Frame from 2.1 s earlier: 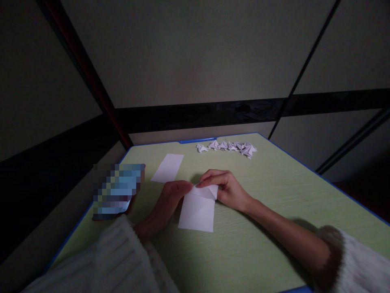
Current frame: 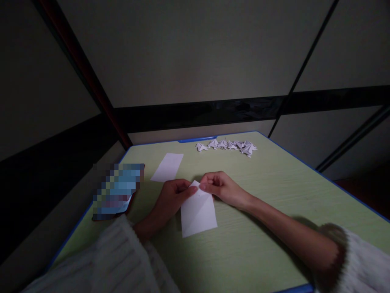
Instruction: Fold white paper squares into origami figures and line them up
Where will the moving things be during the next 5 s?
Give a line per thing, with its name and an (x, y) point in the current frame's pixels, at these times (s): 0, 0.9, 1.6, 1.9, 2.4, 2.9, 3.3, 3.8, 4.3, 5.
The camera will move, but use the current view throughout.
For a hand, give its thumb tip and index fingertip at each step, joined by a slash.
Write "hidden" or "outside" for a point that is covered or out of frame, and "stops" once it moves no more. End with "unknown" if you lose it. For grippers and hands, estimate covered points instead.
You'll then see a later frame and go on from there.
white origami paper square: (198, 210) (193, 214) (194, 167) (200, 174) (203, 188) (200, 183) (202, 190) (202, 186) (202, 190) (204, 190)
left hand: (199, 189)/(196, 194) (191, 183)/(184, 199) (192, 181)/(188, 188) (195, 184)/(193, 187) (198, 189)/(193, 195) (194, 183)/(194, 178) (195, 187)/(202, 183) (194, 186)/(194, 180) unknown
right hand: (196, 189)/(203, 192) (192, 199)/(197, 195) (207, 169)/(209, 164) (197, 182)/(203, 189) (200, 181)/(203, 183) (201, 183)/(202, 179) (200, 182)/(202, 181) (203, 185)/(204, 185) (208, 182)/(202, 178) (208, 183)/(201, 178)

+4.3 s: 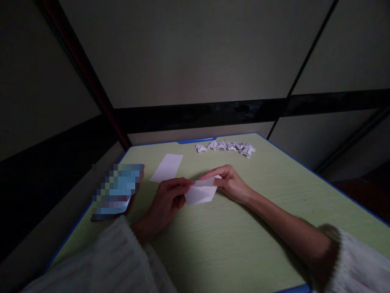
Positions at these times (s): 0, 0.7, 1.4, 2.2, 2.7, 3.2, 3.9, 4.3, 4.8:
white origami paper square: (201, 190) (203, 191) (202, 193) (203, 194) (203, 194) (203, 195) (204, 195) (203, 191) (204, 198)
right hand: (207, 183)/(201, 179) (207, 184)/(201, 178) (209, 188)/(201, 184) (200, 187)/(200, 188) (197, 189)/(201, 188) (202, 187)/(196, 184) (203, 189)/(197, 190) (213, 173)/(208, 173) (204, 187)/(208, 189)

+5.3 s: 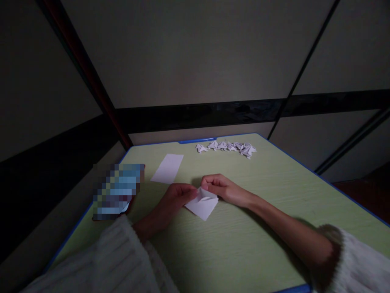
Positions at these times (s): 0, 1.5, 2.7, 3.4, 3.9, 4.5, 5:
white origami paper square: (203, 203) (195, 185) (194, 187) (200, 189) (197, 187) stops
left hand: (200, 192)/(198, 199) (190, 185)/(191, 191) (190, 189)/(193, 190) (193, 192)/(195, 195) (191, 189)/(192, 191) stops
right hand: (202, 186)/(207, 194) (201, 185)/(198, 176) (197, 187)/(194, 186) (197, 192)/(202, 180) (200, 187)/(196, 180) (199, 188)/(191, 187) (198, 192)/(196, 190)

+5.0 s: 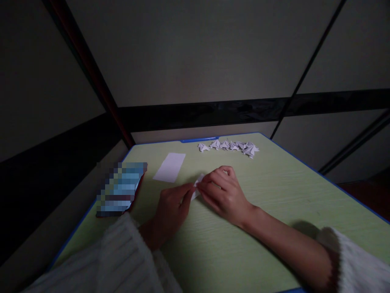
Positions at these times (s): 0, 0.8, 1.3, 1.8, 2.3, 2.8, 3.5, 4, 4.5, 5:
white origami paper square: (197, 187) (197, 187) (197, 188) (196, 186) (195, 183) (197, 188) (194, 182) (205, 188) (207, 193) (206, 193)
left hand: (193, 189)/(197, 189) (191, 189)/(195, 188) (191, 186)/(196, 187) (190, 186)/(195, 187) (189, 184)/(193, 186) (192, 187)/(195, 189) (187, 183)/(190, 185) (191, 198)/(200, 192) (193, 209)/(206, 201) (194, 211)/(205, 200)
right hand: (200, 191)/(198, 189) (201, 189)/(198, 188) (203, 189)/(199, 189) (201, 189)/(198, 187) (201, 186)/(201, 187) (202, 190)/(199, 190) (207, 184)/(203, 184) (212, 174)/(207, 174) (209, 188)/(213, 190) (208, 193)/(209, 192)

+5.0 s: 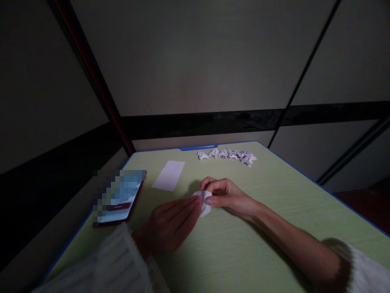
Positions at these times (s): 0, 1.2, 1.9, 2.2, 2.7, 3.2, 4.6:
white origami paper square: (204, 203) (206, 207) (200, 200) (201, 209) (198, 208) (198, 210) (197, 198)
left hand: (192, 222)/(203, 211) (193, 212)/(203, 209) (193, 193)/(195, 195) (198, 196)/(197, 201) (199, 194)/(196, 199) (199, 196)/(195, 200) (193, 190)/(193, 192)
right hand: (206, 204)/(207, 202) (206, 201)/(204, 192) (207, 195)/(208, 194) (202, 193)/(207, 205) (199, 192)/(207, 208) (197, 193)/(204, 203) (200, 194)/(206, 191)

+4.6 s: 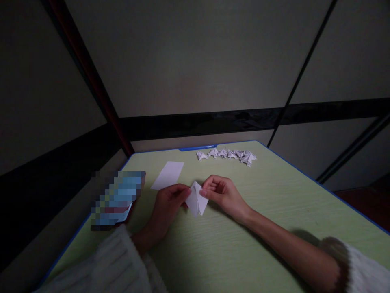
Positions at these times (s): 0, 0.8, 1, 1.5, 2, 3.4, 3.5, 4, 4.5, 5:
white origami paper square: (196, 199) (200, 205) (201, 207) (200, 197) (199, 192) (193, 195) (193, 195) (197, 202) stops
left hand: (192, 191)/(192, 193) (201, 199)/(196, 209) (200, 201)/(195, 210) (201, 199)/(198, 206) (197, 196)/(197, 204) (192, 191)/(192, 196) (193, 191)/(193, 196) (197, 197)/(197, 203) (199, 205)/(199, 210) (198, 199)/(197, 203)
right hand: (199, 195)/(205, 192) (194, 197)/(200, 194) (195, 195)/(204, 200) (195, 193)/(204, 196) (202, 181)/(204, 197) (207, 194)/(201, 188) (208, 192)/(201, 190) (205, 202)/(198, 203) (202, 198)/(201, 202) (202, 206)/(200, 210)

